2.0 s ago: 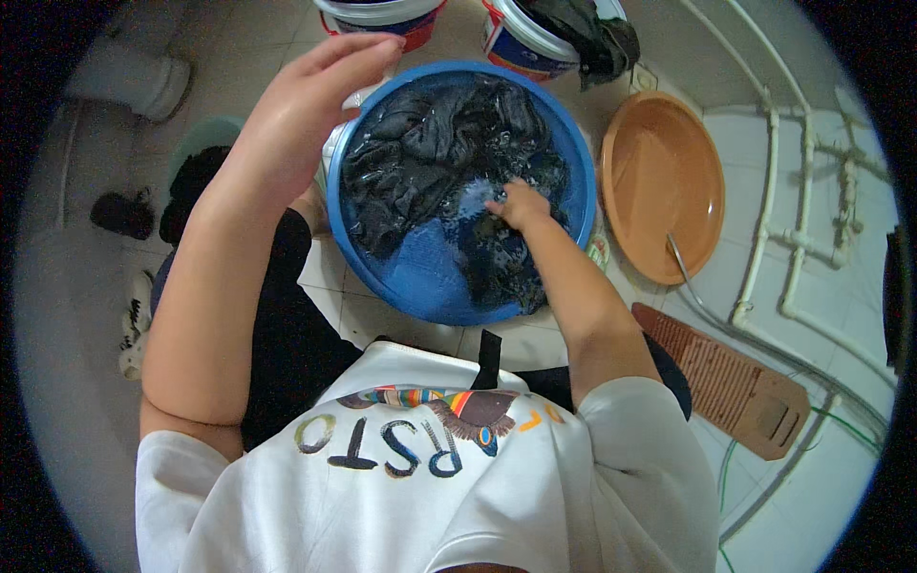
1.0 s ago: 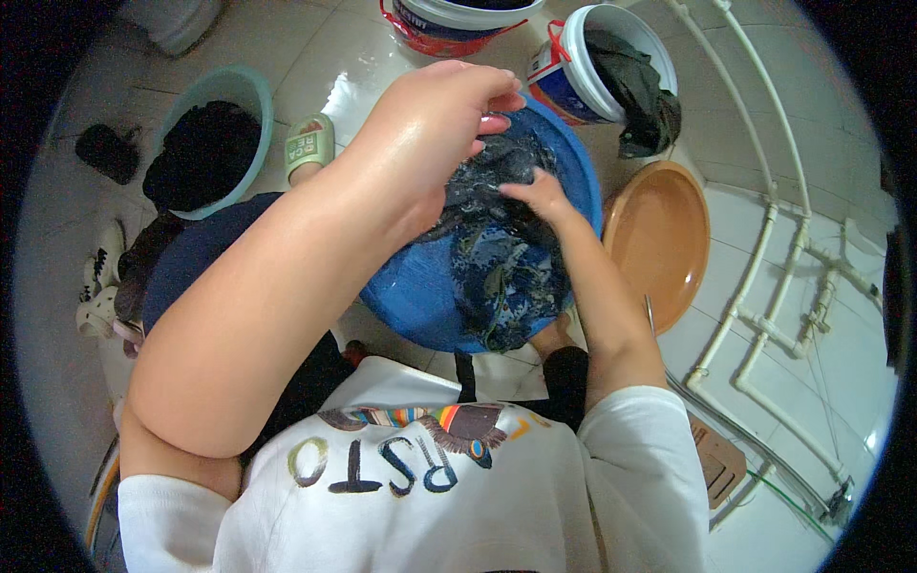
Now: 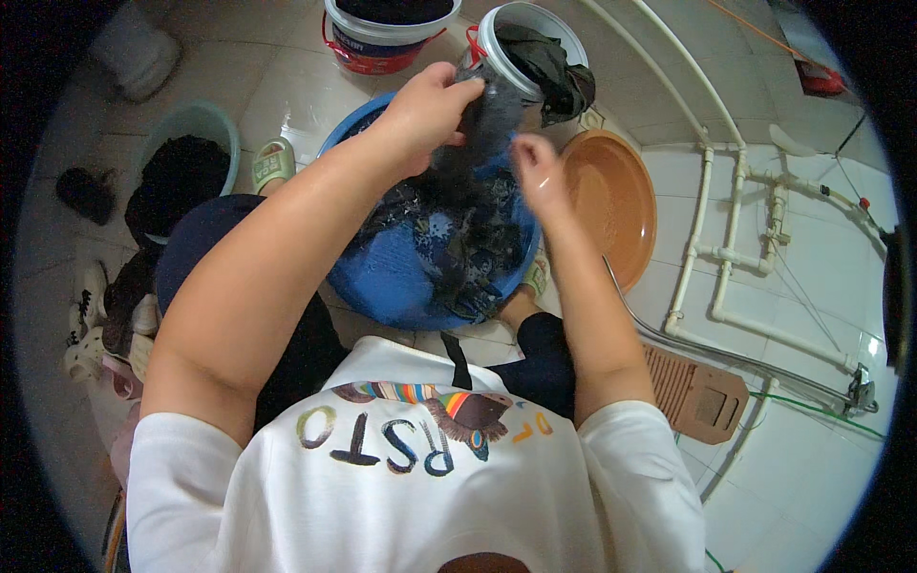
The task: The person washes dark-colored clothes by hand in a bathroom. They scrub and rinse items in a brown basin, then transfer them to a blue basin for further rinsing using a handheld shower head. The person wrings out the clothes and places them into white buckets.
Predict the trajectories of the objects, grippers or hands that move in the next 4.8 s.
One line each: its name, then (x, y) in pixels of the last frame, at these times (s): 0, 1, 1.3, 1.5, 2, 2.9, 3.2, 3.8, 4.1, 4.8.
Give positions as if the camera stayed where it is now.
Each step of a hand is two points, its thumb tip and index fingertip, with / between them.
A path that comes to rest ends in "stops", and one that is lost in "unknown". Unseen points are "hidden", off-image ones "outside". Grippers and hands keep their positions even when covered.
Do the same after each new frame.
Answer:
dark gray garment: (480, 129) (471, 94) (468, 144) (460, 151) (512, 110) (586, 212) (619, 221) (529, 86) (457, 154) (397, 130)
left hand: (484, 84)/(478, 86) (474, 69)/(462, 77) (469, 75)/(466, 83) (470, 81)/(466, 95) (473, 120)/(475, 103) (464, 146)/(468, 134) (479, 203)/(477, 174) (495, 24)/(485, 23) (480, 65)/(479, 71) (490, 106)/(485, 111)
right hand: (511, 150)/(515, 139) (503, 141)/(517, 113) (444, 202)/(446, 172) (461, 187)/(457, 172) (528, 151)/(527, 125) (585, 189)/(587, 160) (474, 213)/(512, 131) (582, 109)/(593, 52) (452, 165)/(449, 139) (416, 186)/(414, 169)

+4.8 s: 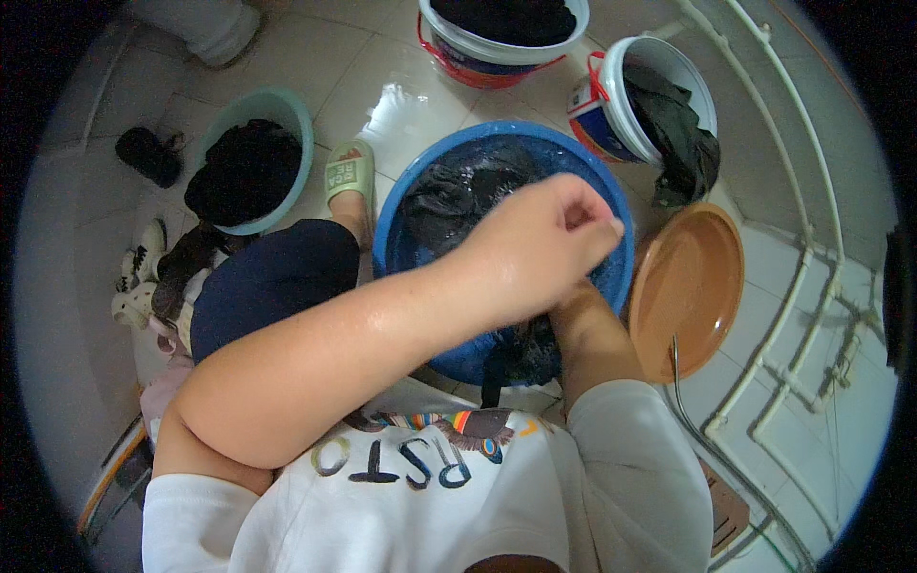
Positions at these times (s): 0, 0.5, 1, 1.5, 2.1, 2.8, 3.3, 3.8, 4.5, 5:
dark gray garment: (494, 186) (641, 199) (800, 283) (631, 283) (599, 247) (568, 274) (544, 152) (205, 100) (254, 146) (254, 146)
dark gray garment: (437, 208) (437, 208) (437, 208) (437, 208) (437, 208) (437, 208) (437, 208) (437, 208) (437, 208) (472, 255)
left hand: (609, 230)/(600, 228) (573, 204)/(575, 166) (620, 228)/(620, 206) (638, 343)/(666, 300) (591, 220)/(619, 217) (564, 219)/(593, 235) (486, 95)/(500, 90) (135, 147)/(160, 125) (463, 95)/(493, 86) (531, 97)/(545, 114)
right hand: (508, 224)/(510, 203) (707, 247)/(723, 208) unknown

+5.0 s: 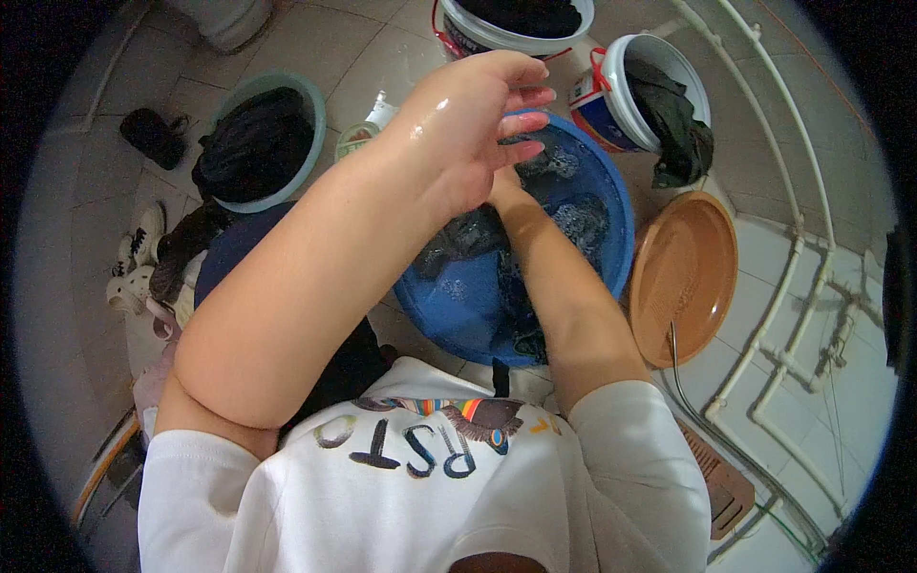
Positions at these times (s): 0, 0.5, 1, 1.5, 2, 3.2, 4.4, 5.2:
dark gray garment: (473, 229) (491, 216) (815, 373) (756, 397) (614, 375) (531, 182) (513, 206) (456, 256)
left hand: (539, 61)/(549, 78) (542, 69)/(552, 83) (497, 178)/(507, 112) (545, 210)/(535, 198) (645, 204)/(650, 234) (502, 37)/(523, 61) (504, 42)/(528, 72) (536, 146)/(530, 104)
right hand: (462, 170)/(475, 138) (524, 208)/(535, 187) unknown

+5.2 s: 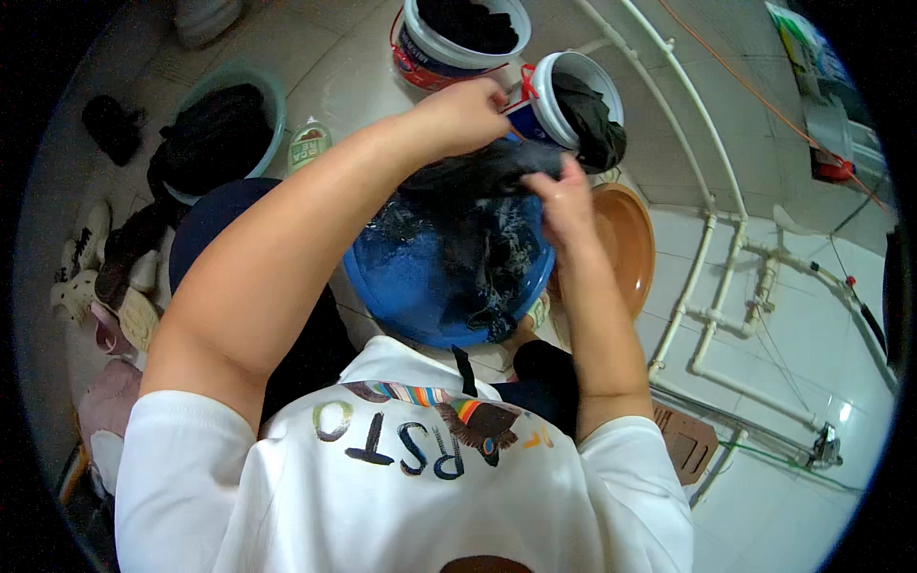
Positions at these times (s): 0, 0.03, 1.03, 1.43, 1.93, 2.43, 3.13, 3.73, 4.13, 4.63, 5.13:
dark gray garment: (480, 175) (497, 166) (585, 182) (583, 260) (563, 197) (531, 235) (545, 198) (214, 19) (216, 116) (233, 112) (236, 112)
left hand: (506, 132)/(499, 104) (494, 142)/(490, 106) (563, 132)/(576, 129) (584, 228)/(599, 202) (539, 141)/(559, 155) (524, 179)/(543, 192) (534, 142)/(554, 163) (165, 42)/(196, 18) (222, 154)/(198, 128) (265, 146)/(249, 112) (268, 125)/(266, 102)
right hand: (523, 181)/(527, 156) (542, 174)/(547, 146) (584, 249)/(552, 230) (550, 224)/(545, 188) (612, 193)/(605, 181) (545, 252)/(560, 236) (585, 211)/(557, 199) (549, 220)/(524, 216) (512, 230)/(495, 232) (493, 240)/(483, 242) (475, 268)/(494, 241)

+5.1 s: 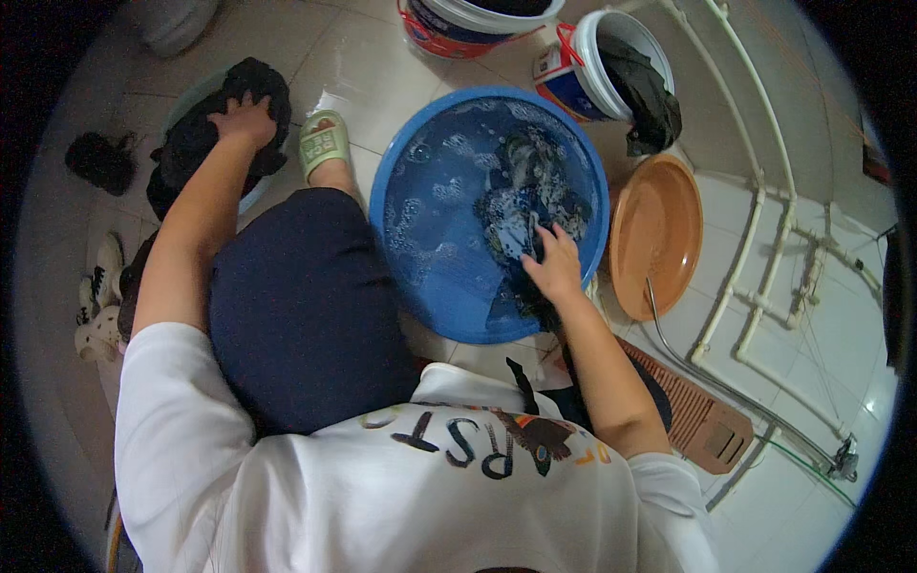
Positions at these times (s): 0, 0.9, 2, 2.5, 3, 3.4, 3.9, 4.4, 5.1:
blue camouflage garment: (530, 215) (585, 239) (545, 217) (526, 228) (526, 251) (594, 239) (667, 253) (521, 224) (537, 195)
left hand: (269, 124)/(262, 98) (676, 204)/(649, 155) (639, 162)/(613, 132) (617, 156)/(597, 140) (642, 150)/(618, 136) (660, 132)/(632, 122) (664, 134)/(635, 127) (651, 157)/(627, 140) (619, 153)/(604, 141)
right hand: (521, 260)/(541, 227) (646, 243)/(650, 216) (509, 210)/(517, 171) (506, 198)/(513, 169) (521, 224)/(544, 203) (662, 250)/(662, 216) (787, 312)/(778, 265) (483, 218)/(493, 171) (473, 181)/(483, 157)

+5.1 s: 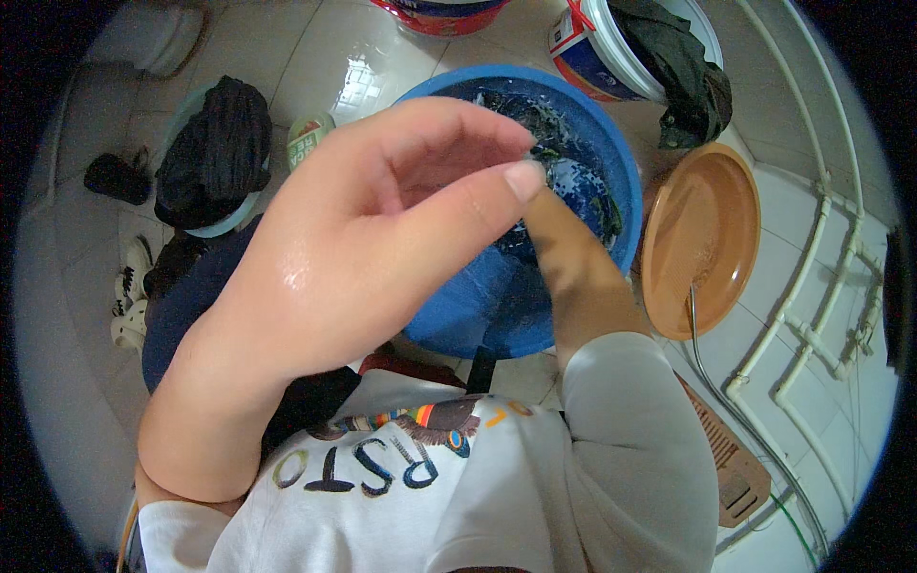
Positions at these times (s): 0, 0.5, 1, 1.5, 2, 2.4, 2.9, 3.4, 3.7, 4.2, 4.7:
blue camouflage garment: (559, 186) (544, 209) (539, 204) (542, 238) (580, 269) (544, 191) (724, 198) (783, 351) (575, 203) (534, 191) (511, 202)
left hand: (522, 180)/(529, 148) (548, 217)/(551, 183) (575, 221)/(572, 194) (598, 241)/(581, 198) (503, 251)/(519, 207) (523, 158)/(525, 159) (630, 205)/(746, 304) unknown
right hand: (478, 174)/(492, 145) (525, 242)/(549, 204) (554, 220)/(582, 207) (570, 233)/(571, 223) (654, 266)/(634, 217) (530, 265)/(580, 219) (553, 194)/(611, 133) (841, 391)/(845, 295) (643, 236)/(658, 206) (539, 199)/(569, 162) (504, 206)/(515, 159)

